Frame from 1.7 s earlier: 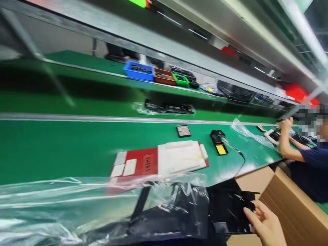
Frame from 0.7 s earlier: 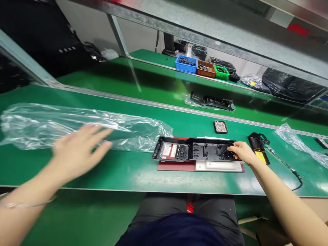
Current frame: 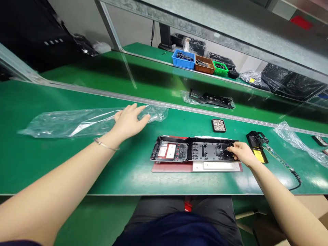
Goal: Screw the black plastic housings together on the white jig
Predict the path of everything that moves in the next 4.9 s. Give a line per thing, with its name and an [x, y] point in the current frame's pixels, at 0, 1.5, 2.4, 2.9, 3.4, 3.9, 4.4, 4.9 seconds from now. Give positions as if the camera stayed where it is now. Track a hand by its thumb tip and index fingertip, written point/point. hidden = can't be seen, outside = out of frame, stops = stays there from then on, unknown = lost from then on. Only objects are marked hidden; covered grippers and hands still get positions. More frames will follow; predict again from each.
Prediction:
long black plastic housing: [194, 150] [187, 145] stops
long clear plastic bag: [95, 122] hidden [132, 118] stops

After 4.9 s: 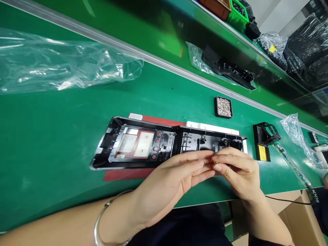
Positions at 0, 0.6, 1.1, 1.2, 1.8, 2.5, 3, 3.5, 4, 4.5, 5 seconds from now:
left hand: [206, 159]/[213, 153] [216, 170]/[217, 179] [222, 181]/[225, 187] [218, 179]/[222, 179] [209, 174]/[214, 170] [211, 172]/[216, 169] [211, 172]/[217, 167] [208, 171]/[216, 165] [212, 175]/[220, 167] [210, 174]/[217, 168] [210, 174]/[217, 168]
right hand: [214, 165]/[212, 162] [215, 173]/[214, 168] [228, 176]/[223, 176] [234, 157]/[231, 159] [231, 140]/[227, 144] [232, 150]/[226, 141] [238, 155]/[234, 147] [213, 182]/[207, 178] [214, 184]/[207, 180] [232, 157]/[230, 158] [229, 155]/[227, 156]

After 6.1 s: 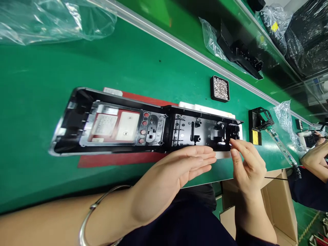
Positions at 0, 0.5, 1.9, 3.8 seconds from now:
left hand: [206, 155]/[214, 150] [201, 152]/[210, 149] [207, 162]/[217, 162] unknown
right hand: [233, 150]/[230, 144] [205, 166]/[197, 163] [207, 136]/[201, 139] [203, 139]/[202, 142]

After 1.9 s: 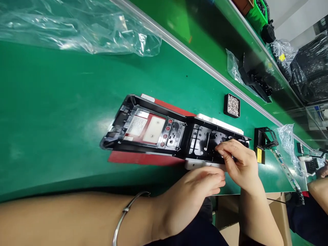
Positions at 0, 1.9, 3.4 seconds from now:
right hand: [222, 149]/[217, 150] [219, 151]/[217, 153] [212, 185]/[208, 180]

